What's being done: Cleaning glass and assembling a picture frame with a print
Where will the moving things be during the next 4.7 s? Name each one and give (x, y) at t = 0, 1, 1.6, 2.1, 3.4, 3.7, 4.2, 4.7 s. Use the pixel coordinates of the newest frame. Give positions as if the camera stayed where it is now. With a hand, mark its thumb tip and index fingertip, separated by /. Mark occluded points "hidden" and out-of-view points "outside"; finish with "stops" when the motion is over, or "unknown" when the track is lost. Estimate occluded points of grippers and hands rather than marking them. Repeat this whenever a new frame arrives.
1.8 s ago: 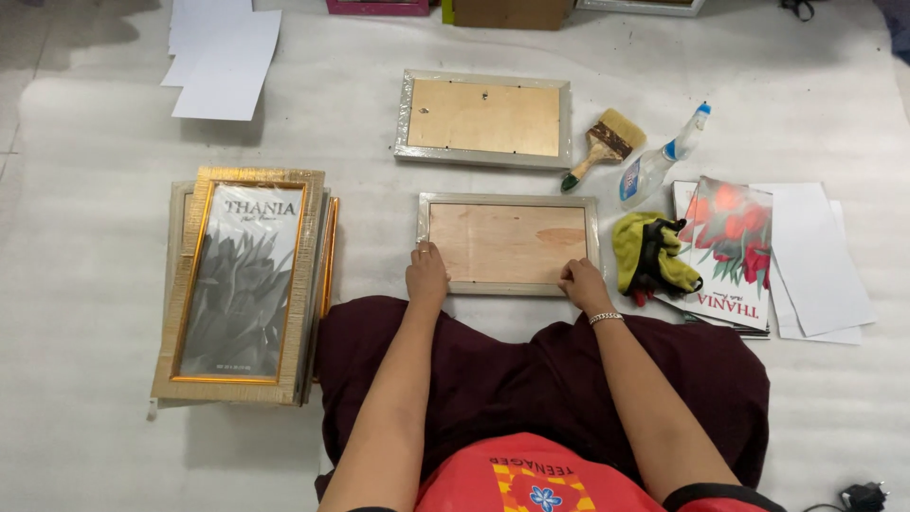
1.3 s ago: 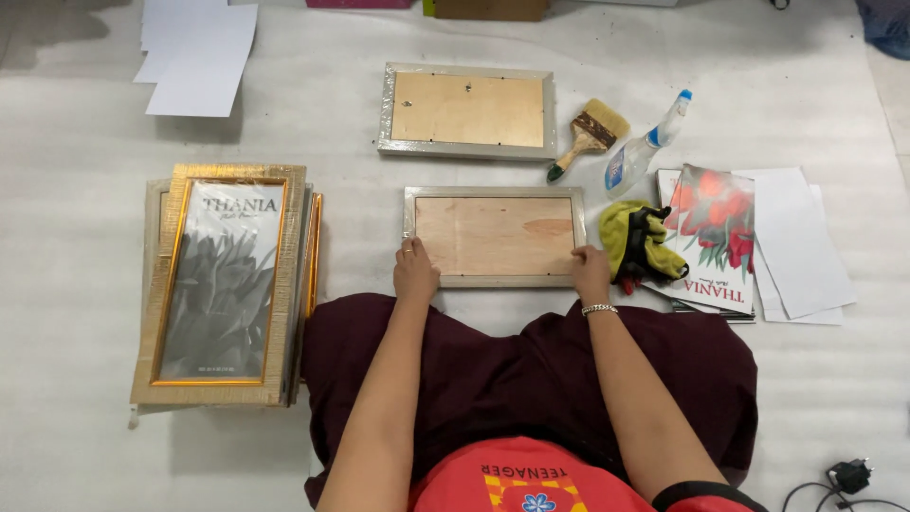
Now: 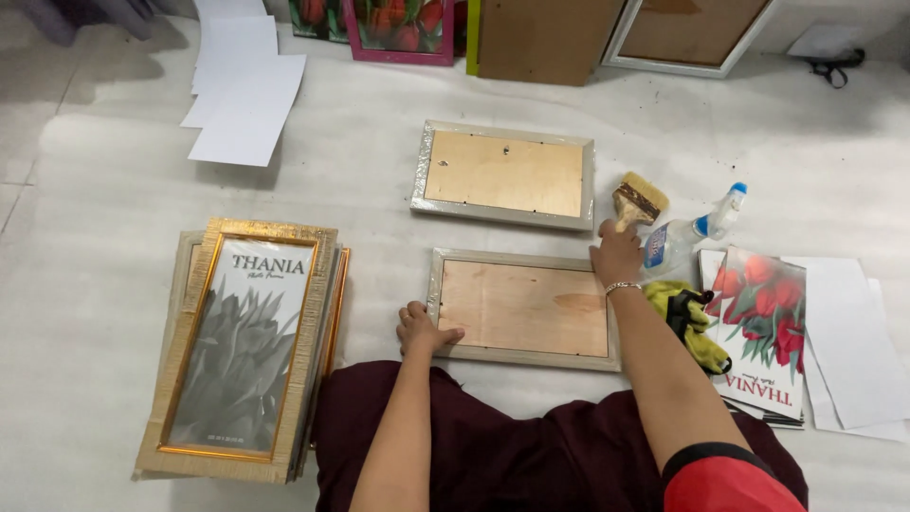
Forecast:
wide paintbrush with wooden handle: (633, 210) (632, 360) (625, 329) (618, 323) (646, 349) (552, 340) (473, 341) (458, 253)
left hand: (462, 332)/(424, 313) (460, 322)/(425, 310) (459, 323)/(424, 312) (450, 301)/(428, 312) (401, 287)/(430, 303) (399, 286)/(433, 302) (403, 286)/(436, 304) (407, 283)/(436, 301)
right hand: (593, 248)/(605, 238) (615, 344)/(616, 337) (601, 329)/(601, 318) (620, 335)/(613, 313) (634, 358)/(643, 339) (547, 358)/(549, 336) (463, 331)/(459, 324) (439, 251)/(450, 218)

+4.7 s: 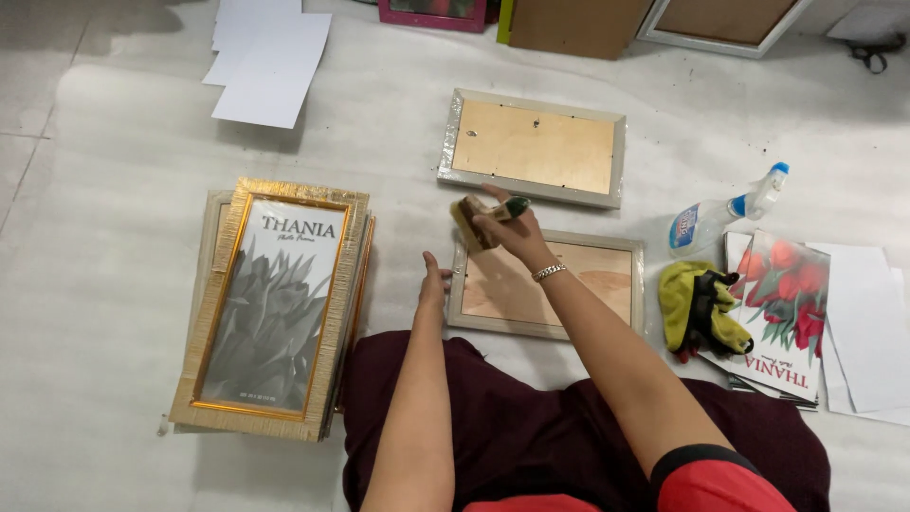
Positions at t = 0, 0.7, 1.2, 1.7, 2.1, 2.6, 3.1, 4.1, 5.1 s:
wide paintbrush with wooden handle: (485, 220) (672, 252) (483, 258) (681, 280) (498, 290) (633, 294) (567, 306) (623, 256) (584, 247)
left hand: (424, 253)/(451, 273) (424, 250)/(450, 271) (423, 250)/(442, 270) (426, 252)/(449, 273) (419, 252)/(450, 272) (425, 253)/(450, 274) (426, 252)/(451, 272) (447, 281)/(441, 274) (449, 279)/(443, 274)
right hand: (466, 217)/(477, 186) (656, 252)/(666, 244) (489, 254)/(493, 240) (667, 287)/(681, 278) (507, 292)/(507, 277) (634, 301)/(633, 288) (576, 307)/(577, 293) (634, 257)/(632, 243) (597, 242)/(602, 237)

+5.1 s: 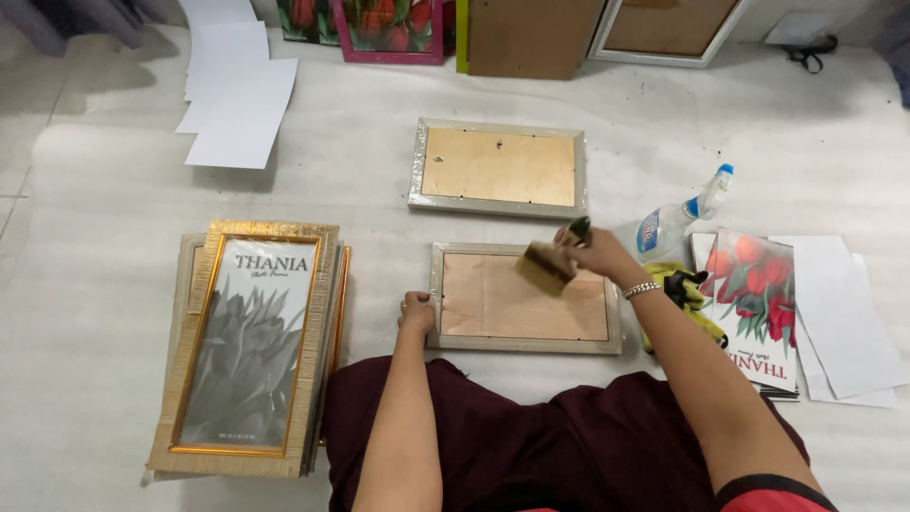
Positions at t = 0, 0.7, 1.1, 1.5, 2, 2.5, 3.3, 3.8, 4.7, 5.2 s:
wide paintbrush with wooden handle: (553, 259) (547, 220) (495, 285) (479, 295) (467, 255) (470, 214) (577, 260) (546, 283) (562, 310) (624, 308)
left hand: (430, 301)/(424, 297) (430, 301)/(424, 297) (431, 302)/(425, 297) (430, 302)/(425, 298) (427, 292)/(425, 296) (416, 282)/(428, 295) stops
right hand: (565, 253)/(569, 248) (550, 230)/(543, 214) (498, 277)/(497, 265) (485, 286)/(485, 279) (473, 255)/(472, 248) (473, 220)/(470, 206) (579, 262)/(592, 259) (555, 285)/(565, 278) (572, 314)/(583, 307) (635, 307)/(649, 308)

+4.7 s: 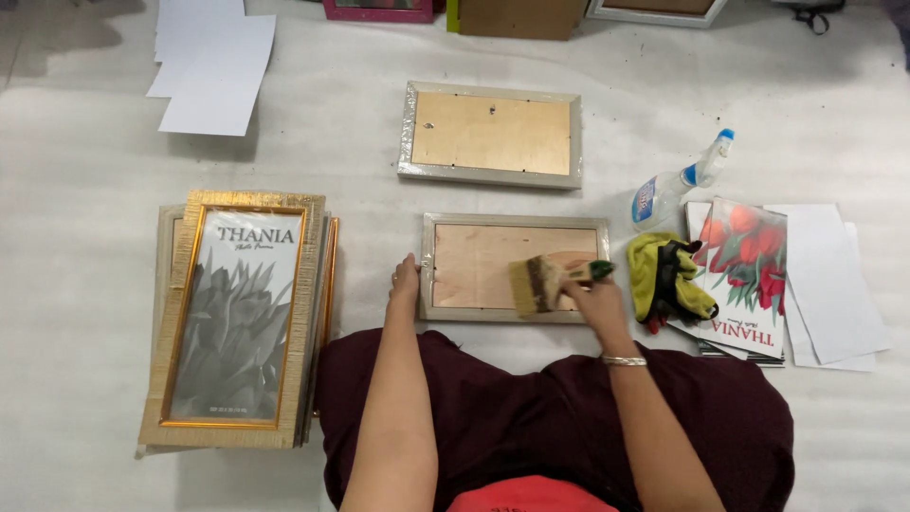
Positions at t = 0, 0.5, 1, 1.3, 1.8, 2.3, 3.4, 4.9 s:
black picture frame with wooden backing and tulip print: (515, 267) (516, 268) (517, 267) (514, 268) (511, 270) (510, 269) (530, 214) (504, 273)
wide paintbrush with wooden handle: (555, 280) (616, 277) (615, 240) (606, 179) (609, 159) (612, 172) stops
left hand: (410, 255)/(421, 270) (412, 257)/(421, 271) (412, 257)/(420, 271) (427, 264)/(414, 271) (429, 275)/(411, 272) (427, 275)/(409, 273) (421, 230)/(415, 222) (411, 273)/(406, 281)
right hand: (564, 285)/(575, 278) (627, 277)/(641, 277) (616, 240)/(638, 260) (604, 187)/(606, 175) (616, 193)/(599, 180) (584, 247)/(600, 253) (645, 207)/(647, 201) (596, 285)/(605, 282)

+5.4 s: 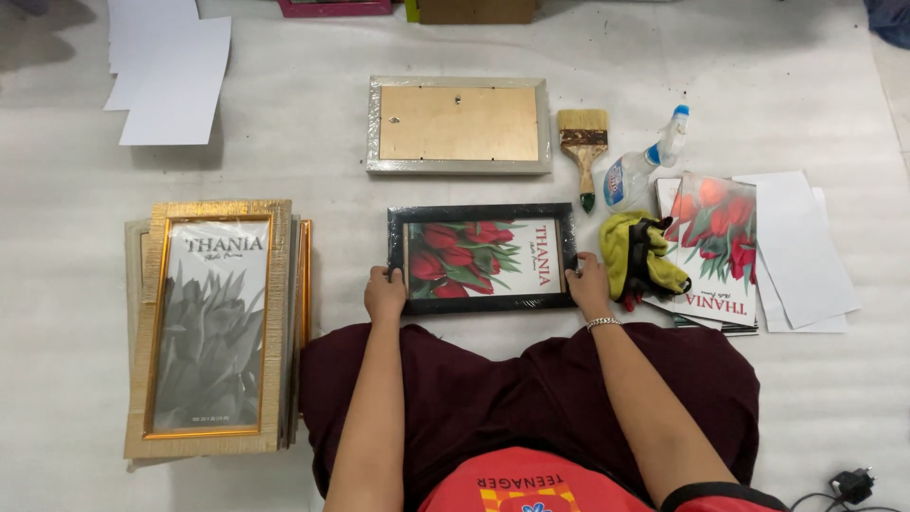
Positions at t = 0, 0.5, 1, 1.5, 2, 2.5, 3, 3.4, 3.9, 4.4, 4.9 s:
wide paintbrush with wooden handle: (583, 151) (583, 151) (583, 151) (584, 147) (609, 181) (597, 228) (567, 244) (568, 265) (531, 213) (404, 203) (433, 287)
left hand: (395, 270)/(387, 272) (400, 269)/(368, 262) (404, 260)/(371, 259) (402, 259)/(370, 259) (401, 258)/(370, 258) (399, 256)/(368, 255) (400, 257)/(370, 256) (399, 257)/(370, 257) (400, 254)/(371, 255) (385, 252)/(371, 255) (387, 252)/(371, 256)
right hand: (568, 270)/(581, 255) (566, 269)/(580, 256) (566, 270)/(580, 258) (568, 200)/(576, 188) (624, 184)/(644, 176) (584, 234)/(599, 235) (562, 232)/(575, 232) (555, 257)/(555, 253) (530, 221)/(535, 216) (392, 198)/(396, 187) (430, 287)/(431, 275)

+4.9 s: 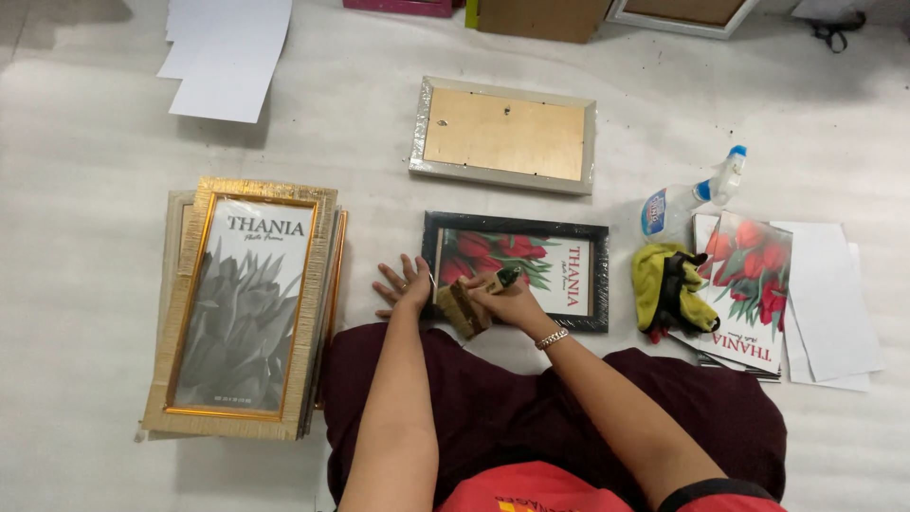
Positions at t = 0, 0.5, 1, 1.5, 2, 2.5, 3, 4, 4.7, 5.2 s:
wide paintbrush with wooden handle: (473, 300) (608, 270) (513, 242) (487, 267) (618, 278) (572, 283) (583, 281) (488, 291) (460, 278) (458, 257)
right hand: (468, 299)/(468, 287) (593, 259)/(600, 267) (507, 241)/(509, 227) (477, 262)/(483, 259) (608, 279)/(615, 267) (572, 285)/(573, 272) (584, 274)/(584, 264) (494, 295)/(489, 277) (461, 277)/(459, 263) (452, 251)/(453, 241)

